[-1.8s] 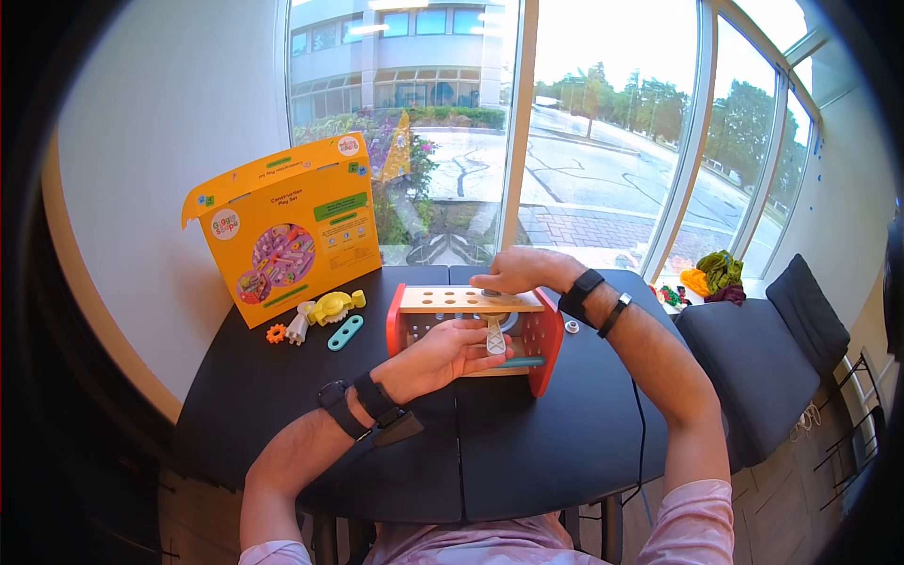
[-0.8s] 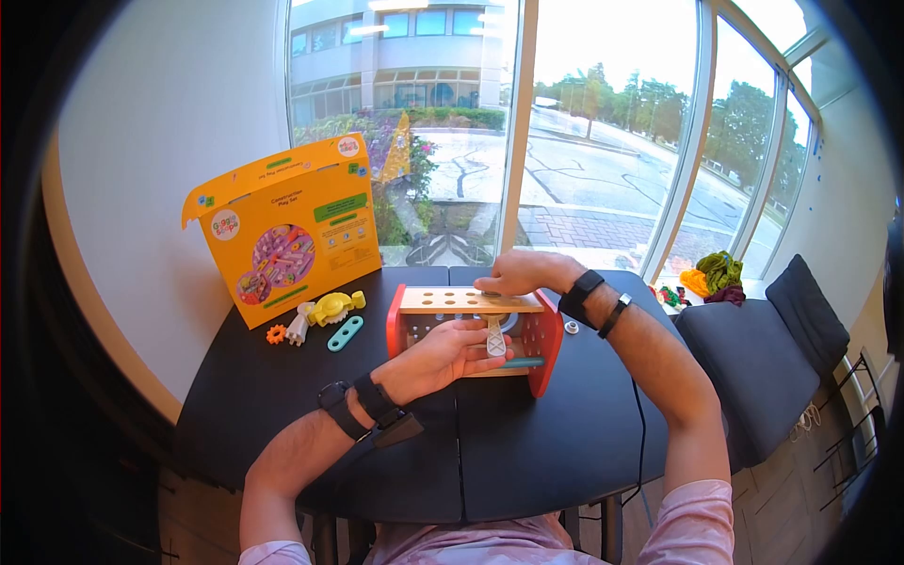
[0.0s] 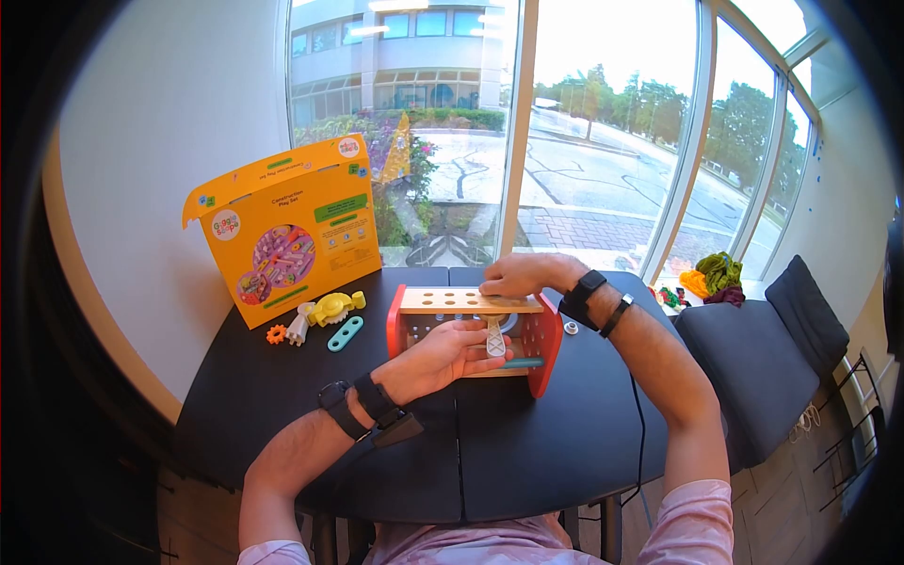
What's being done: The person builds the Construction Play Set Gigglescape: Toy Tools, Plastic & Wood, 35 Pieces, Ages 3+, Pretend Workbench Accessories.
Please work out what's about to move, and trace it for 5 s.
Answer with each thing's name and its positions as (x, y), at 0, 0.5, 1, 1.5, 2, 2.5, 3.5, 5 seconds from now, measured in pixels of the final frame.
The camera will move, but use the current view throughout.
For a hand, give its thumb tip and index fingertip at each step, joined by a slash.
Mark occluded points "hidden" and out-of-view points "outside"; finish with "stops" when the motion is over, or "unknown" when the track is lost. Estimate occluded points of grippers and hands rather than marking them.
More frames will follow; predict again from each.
wooden toy workbench with red sides: (473, 336) (474, 336) (473, 338) (473, 338) (473, 338) (473, 338) (470, 321) (459, 313)
toy wrench: (494, 336) (497, 338) (500, 364) (508, 315) (593, 286) (604, 346) hidden (600, 340)
left hand: (486, 328)/(499, 328) (487, 328)/(499, 327) (497, 380)/(509, 378) (507, 350)/(513, 311) (404, 316)/(401, 278) (361, 318)/(355, 293) (385, 321)/(399, 322) (392, 357)/(394, 332)
right hand: (480, 289)/(496, 291) (477, 291)/(492, 290) (510, 310)/(531, 311) (527, 356)/(520, 332) (600, 309)/(607, 305) (606, 355)/(617, 351) (549, 307)/(537, 311) (520, 350)/(525, 296)

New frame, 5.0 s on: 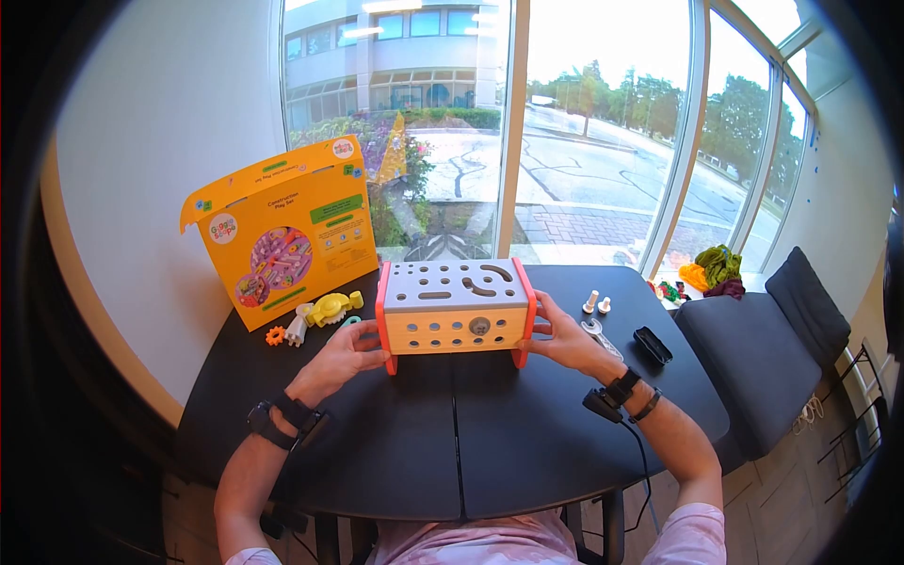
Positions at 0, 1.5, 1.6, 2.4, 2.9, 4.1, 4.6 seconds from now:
left hand: (389, 355)/(391, 331) (317, 293)/(310, 268) (307, 295)/(297, 272) (293, 322)/(274, 304) (295, 322)/(275, 301) (300, 319)/(280, 296) (309, 315)/(290, 287)
right hand: (517, 346)/(521, 292) (518, 347)/(519, 299) (519, 347)/(520, 300) (520, 348)/(520, 297) (598, 301)/(589, 285) (581, 306)/(578, 300) (603, 288)/(593, 273)

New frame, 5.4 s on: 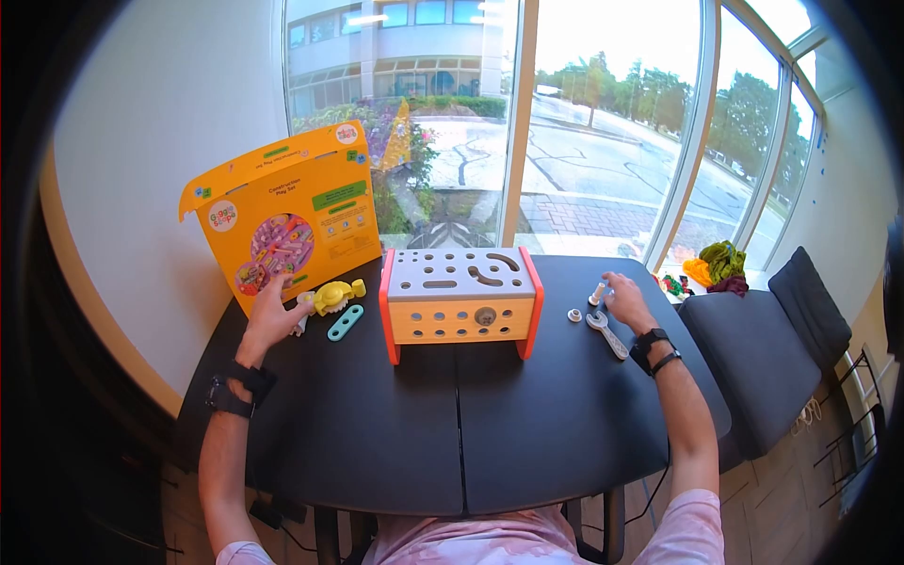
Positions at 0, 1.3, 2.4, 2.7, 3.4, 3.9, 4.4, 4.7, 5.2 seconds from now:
orange toy gear: hidden (274, 330) (412, 318) (434, 322) stops
white toy bolt: (597, 292) (581, 277) (495, 339) (457, 345) (440, 329) stops
left hand: (310, 305)/(289, 276) (278, 339)/(268, 327) (397, 316)/(402, 305) (418, 323)/(420, 312) (427, 322)/(426, 312) (410, 300)/(410, 273) stops
right hand: (609, 295)/(605, 278) (591, 281)/(589, 274) (504, 355)/(513, 346) (464, 363)/(475, 351) (440, 343)/(451, 328) (436, 338)/(444, 287) (434, 335)/(445, 290) (433, 333)/(444, 288) (578, 253)/(569, 235)

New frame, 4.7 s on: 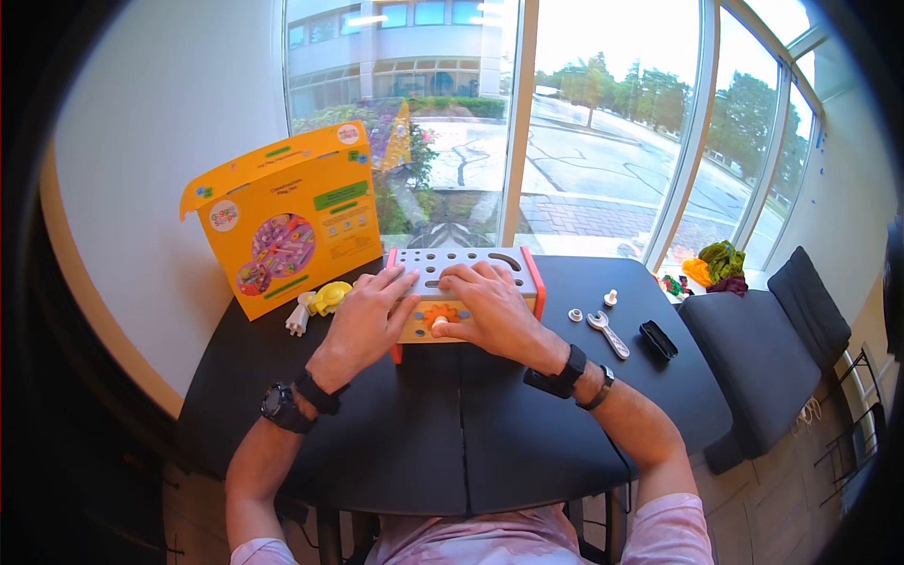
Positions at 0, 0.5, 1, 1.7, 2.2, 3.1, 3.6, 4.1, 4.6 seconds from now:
white toy bolt: (610, 298) hidden hidden (516, 270) stops
right hand: (436, 333)/(446, 288) (579, 253)/(570, 235) (606, 300)/(601, 296) (513, 271)/(516, 261) (526, 271)/(529, 272) (512, 277)/(532, 269) (514, 273)/(535, 272) (512, 274)/(534, 272) (519, 277)/(530, 277)

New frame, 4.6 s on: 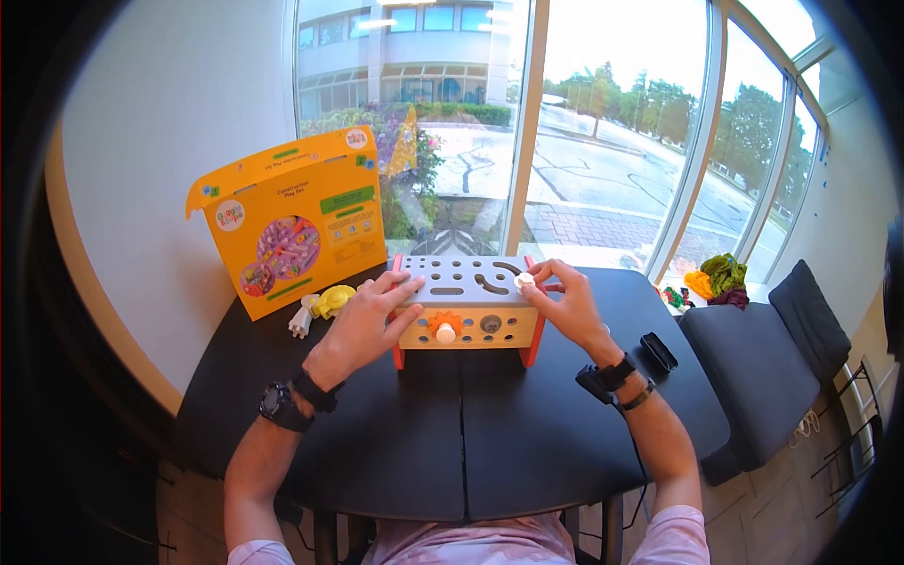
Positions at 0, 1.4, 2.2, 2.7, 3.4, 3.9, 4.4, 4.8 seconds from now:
yellow toy circular saw: (331, 302) (331, 302) (331, 302) (337, 299) (406, 218) (410, 234) (415, 237) (438, 242)
left hand: (416, 311)/(419, 282) (416, 311)/(418, 283) (343, 276)/(331, 259) (318, 313)/(299, 315) (410, 241)/(415, 233) (408, 256)/(412, 245) (410, 256)/(406, 248) (422, 269)/(416, 260)
right hand: (525, 287)/(535, 287) (521, 291)/(533, 283) (514, 317)/(528, 267) (515, 317)/(529, 267) unknown

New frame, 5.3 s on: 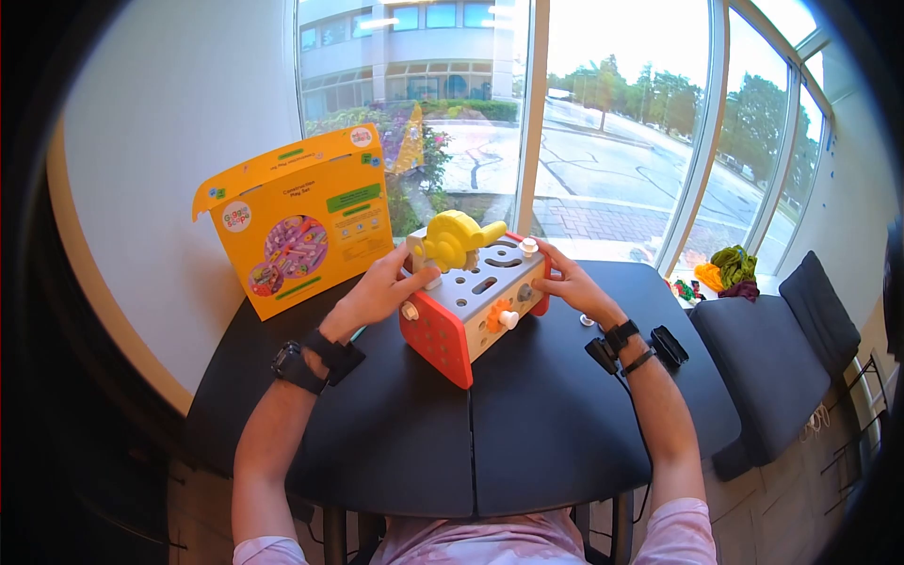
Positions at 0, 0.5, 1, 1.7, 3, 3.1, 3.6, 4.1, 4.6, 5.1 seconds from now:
teal three-hole strip: (357, 333) (357, 333) (357, 333) (360, 321) (447, 296) (446, 295) (456, 295) stops
small white toy nut: (586, 319) (586, 319) (586, 319) (586, 319) (586, 319) (586, 319) (562, 329) (531, 341) (493, 355) (488, 357)
left hand: (437, 272)/(428, 255) (436, 271)/(427, 252) (433, 271)/(424, 255) (356, 336)/(340, 322) (441, 313)/(433, 288) (440, 317)/(433, 290) (443, 325)/(434, 284) (439, 323)/(431, 271) (415, 331)/(412, 287) (413, 334)/(407, 302)
right hand: (535, 284)/(533, 238) (532, 282)/(530, 235) (529, 281)/(529, 234) (571, 285)/(571, 256) (492, 321)/(472, 293) (493, 322)/(473, 291) (557, 304)/(540, 286) (581, 342)/(577, 326) (507, 387)/(489, 363) (617, 322)/(600, 308)

